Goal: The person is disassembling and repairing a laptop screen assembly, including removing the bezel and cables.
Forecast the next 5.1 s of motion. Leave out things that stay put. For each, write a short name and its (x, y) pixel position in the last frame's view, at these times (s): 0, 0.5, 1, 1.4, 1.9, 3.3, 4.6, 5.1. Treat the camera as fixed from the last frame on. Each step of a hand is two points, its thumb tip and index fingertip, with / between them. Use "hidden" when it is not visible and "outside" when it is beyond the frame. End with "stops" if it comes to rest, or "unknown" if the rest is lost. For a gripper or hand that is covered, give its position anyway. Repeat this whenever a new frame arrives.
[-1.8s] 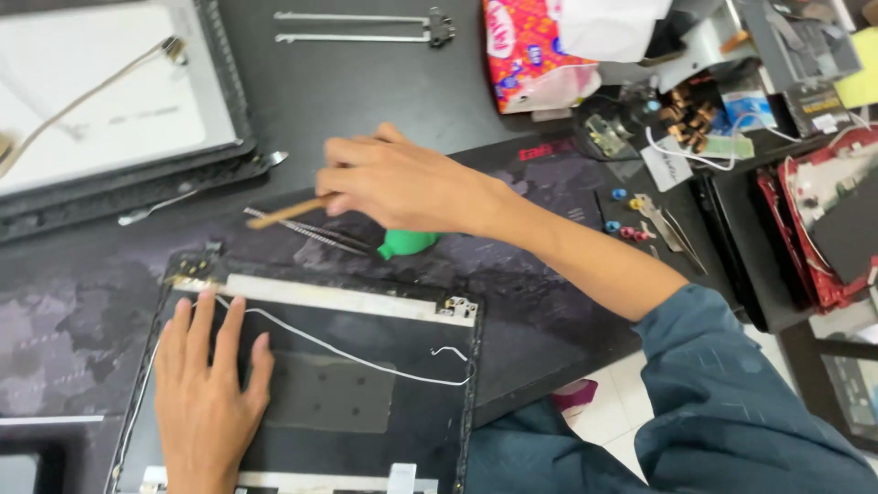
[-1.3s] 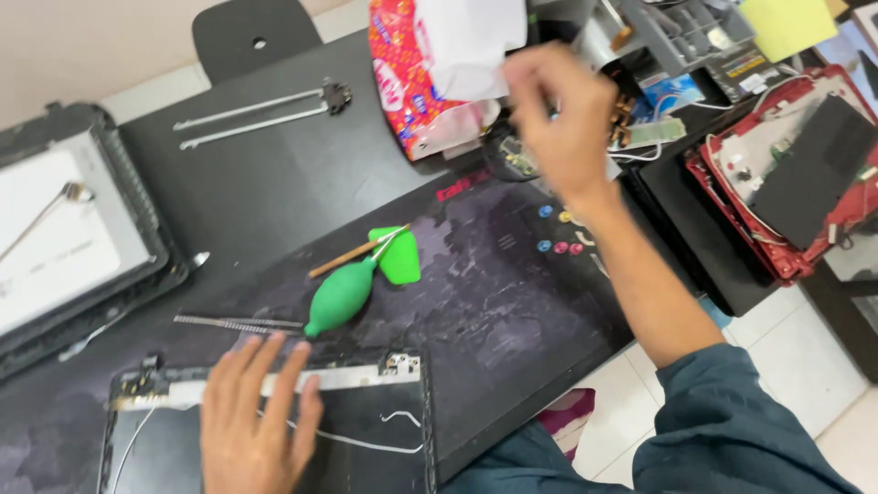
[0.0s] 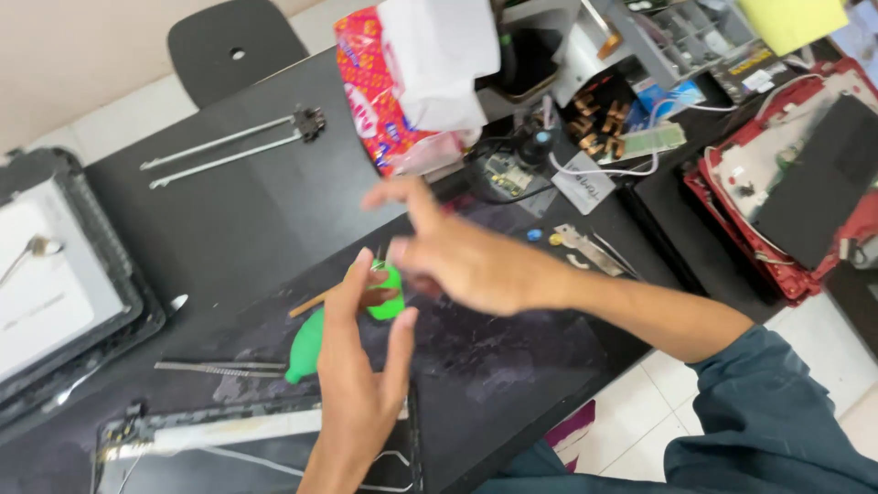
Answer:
black laptop screen back cover: (254, 460) (254, 460) (264, 488) (269, 482) (277, 483) (286, 482) (288, 477) (288, 472)
green rubber air blower: (307, 344) (307, 344) (307, 344) (307, 344) (307, 344) (307, 344) (103, 358) (26, 448)
blue-handled craft knife: hidden (223, 457) (93, 448) (24, 450) outside outside (66, 477) (66, 477)
left hand: (414, 317)/(380, 270) (253, 432)/(256, 415) (106, 480)/(84, 469) (136, 470)/(76, 457) (143, 474)/(89, 458) (149, 470)/(101, 454) stops
right hand: (399, 244)/(386, 211) (275, 432)/(259, 400) (153, 428)/(134, 425) (92, 430)/(84, 411) (89, 451)/(70, 445) (109, 446)/(92, 445) (104, 384)/(93, 342) outside/(57, 421)

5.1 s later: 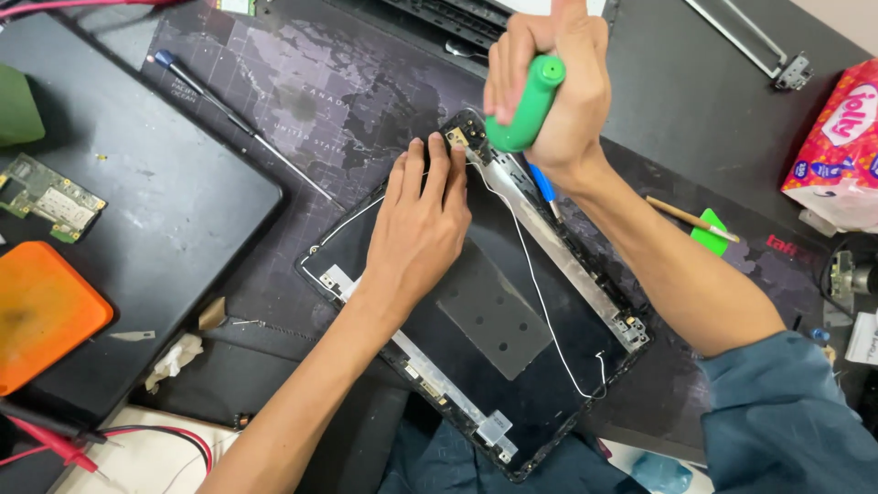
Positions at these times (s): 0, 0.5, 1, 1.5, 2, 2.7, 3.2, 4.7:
green rubber air blower: (528, 107) (532, 98) (564, 99) (587, 116) (693, 103) (746, 116) (818, 134) (818, 134)
blue-handled craft knife: (542, 182) (542, 182) (542, 182) (542, 182) (542, 182) (546, 156) (563, 163) (541, 197)
left hand: (456, 195)/(450, 143) (457, 195)/(452, 145) (460, 198)/(458, 142) (461, 200)/(473, 150) (459, 197)/(472, 148) (455, 203)/(468, 153) stops
right hand: outside/(525, 103) outside/(550, 94) outside/(572, 96) (656, 7)/(590, 117) outside/(668, 96) (544, 180)/(551, 135) (530, 169)/(547, 146) (513, 178)/(532, 172)

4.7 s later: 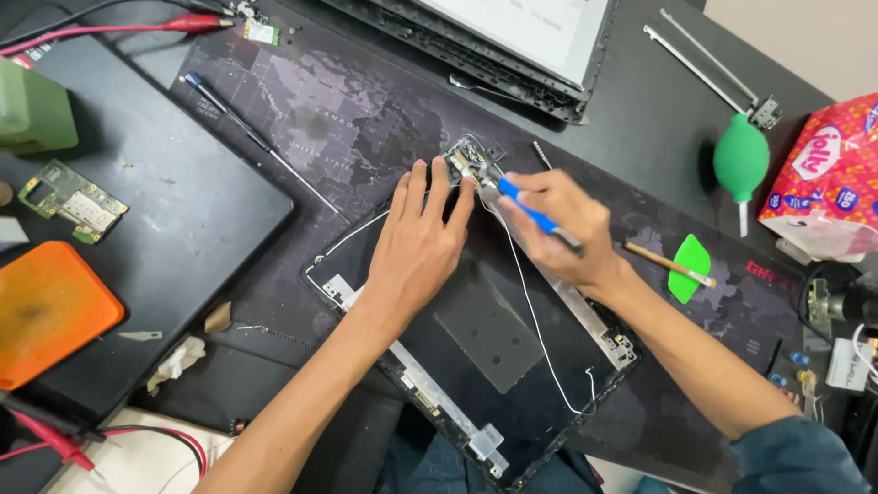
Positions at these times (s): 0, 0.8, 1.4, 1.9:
blue-handled craft knife: (535, 215) (521, 200) (474, 153) (503, 143)
right hand: (508, 201)/(526, 195) (502, 198)/(516, 187) (480, 183)/(482, 147) (497, 172)/(506, 150)

